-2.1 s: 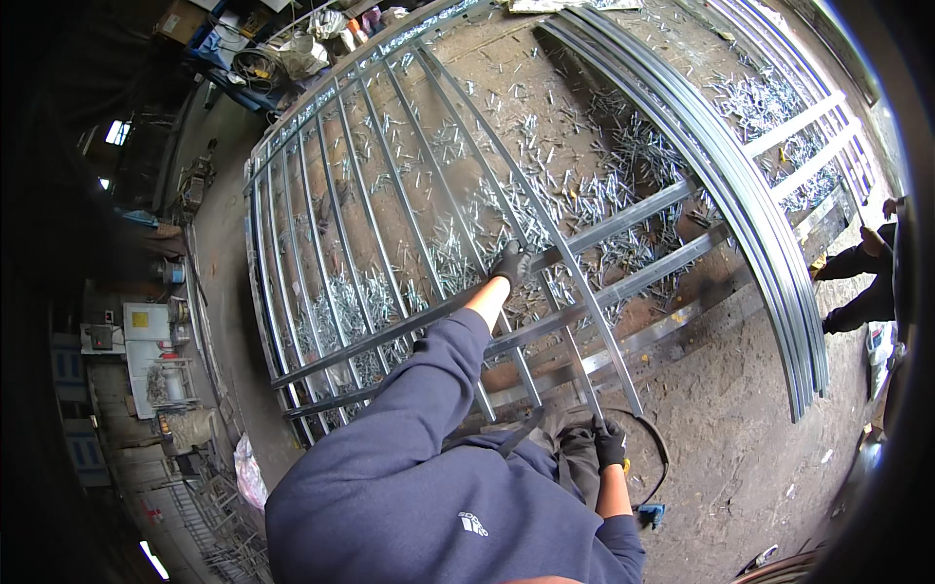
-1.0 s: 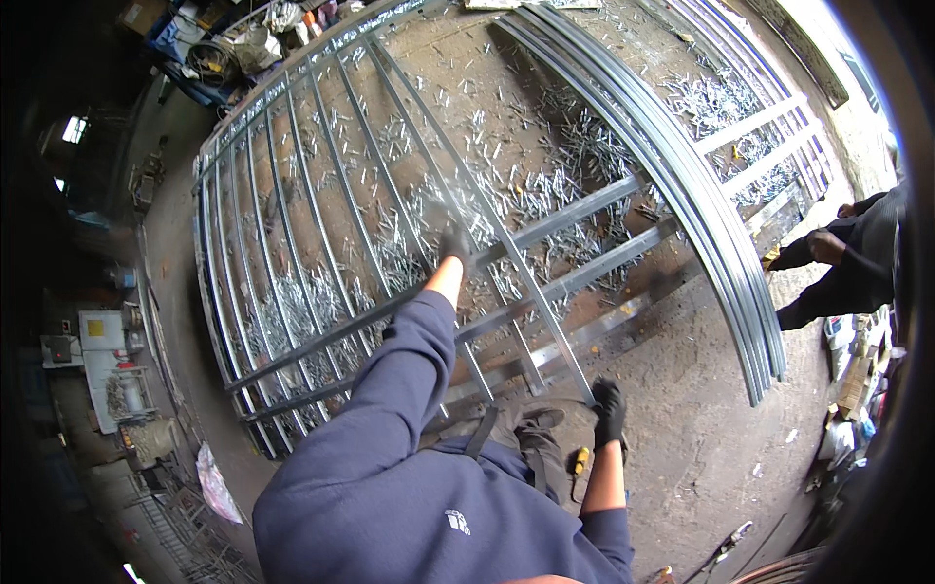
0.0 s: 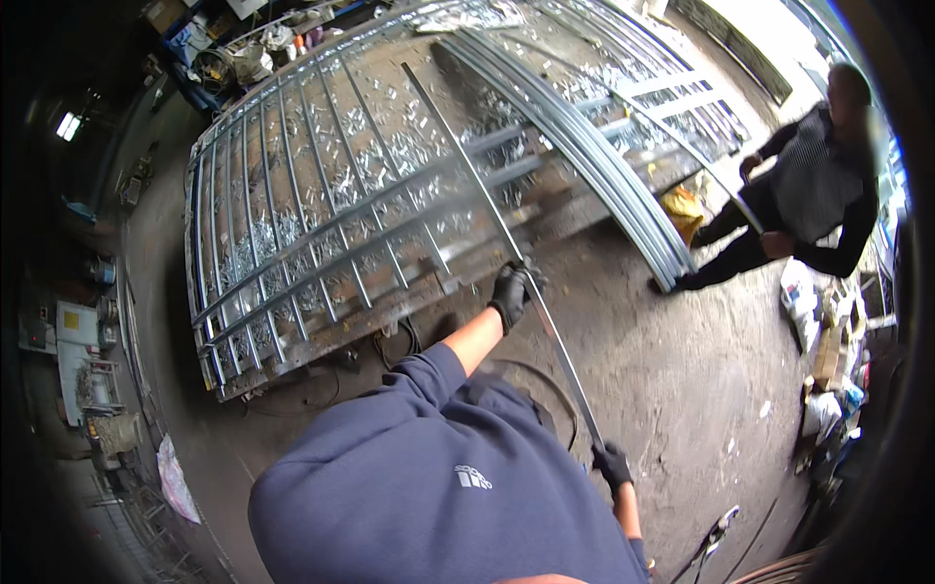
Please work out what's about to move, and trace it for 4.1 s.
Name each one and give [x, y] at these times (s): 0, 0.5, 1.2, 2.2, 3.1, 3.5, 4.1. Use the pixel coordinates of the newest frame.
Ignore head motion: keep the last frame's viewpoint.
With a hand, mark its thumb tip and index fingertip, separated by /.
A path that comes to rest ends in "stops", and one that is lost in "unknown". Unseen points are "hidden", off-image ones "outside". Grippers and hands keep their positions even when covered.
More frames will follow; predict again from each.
long galvanized steel tube: [514, 251] [541, 287] [519, 337] [542, 371] [493, 281] [436, 167] [417, 147]
left hand: [524, 258]/[531, 264] [534, 248]/[542, 249] [480, 249]/[491, 258] [461, 277]/[465, 283] [440, 260]/[445, 265] [434, 193]/[428, 184] [437, 169]/[432, 171]
right hand: [593, 444]/[593, 452] [584, 479]/[582, 486] [589, 520]/[587, 535] [589, 466]/[587, 474] [570, 438]/[568, 447] [502, 277]/[510, 261] [516, 335]/[513, 338]

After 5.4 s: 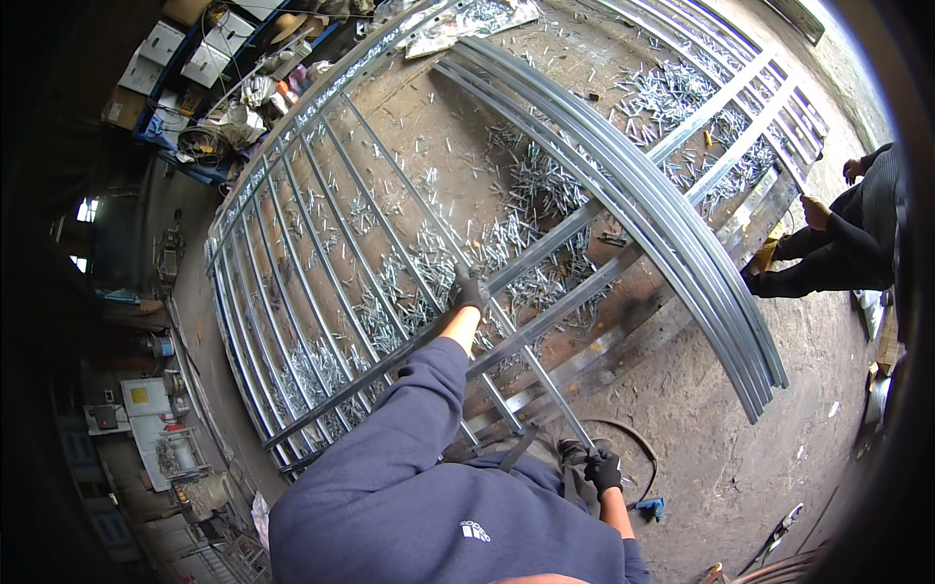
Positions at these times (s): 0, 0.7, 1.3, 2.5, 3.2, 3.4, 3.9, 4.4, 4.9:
long galvanized steel tube: [438, 229] [443, 236] [443, 237] [452, 246] stops
long galvanized steel tube: hidden hidden [619, 209] [619, 209] [612, 219] [591, 217] [619, 327] [634, 401] [623, 411]
left hand: [474, 268]/[472, 272] [477, 270]/[464, 265] [481, 265]/[466, 265] [475, 260]/[457, 252] [540, 421]/[525, 403] [579, 426]/[563, 404] [667, 396]/[669, 404] [628, 374]/[634, 375] [601, 359]/[604, 359]
right hand: [591, 452]/[588, 460] [588, 445]/[587, 454] [592, 444]/[589, 455] [642, 415]/[650, 402] [733, 396]/[741, 390] [715, 403]/[710, 398] [693, 512]/[688, 514] [700, 525]/[697, 530] [686, 535]/[684, 534]

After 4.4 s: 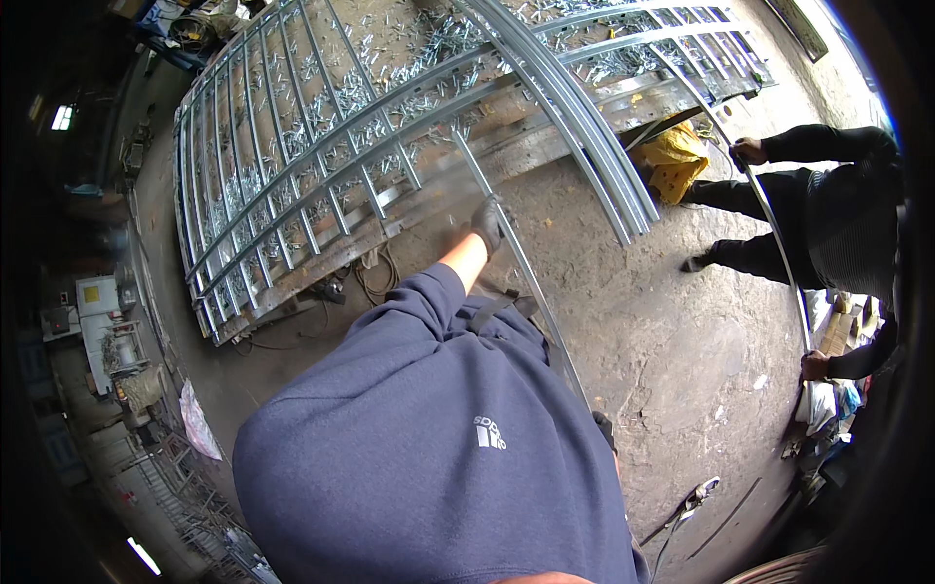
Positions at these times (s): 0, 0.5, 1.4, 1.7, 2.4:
long galvanized steel tube: [526, 270] [512, 274] [492, 220] [481, 200] [447, 138]
left hand: [496, 193]/[504, 200] [473, 179]/[477, 183] [436, 154]/[441, 153] [426, 131]/[431, 129] [418, 97]/[403, 90]
right hand: [583, 409]/[581, 417] [564, 411]/[562, 413] [551, 347]/[547, 354] [538, 324]/[536, 331] [527, 311]/[531, 313]

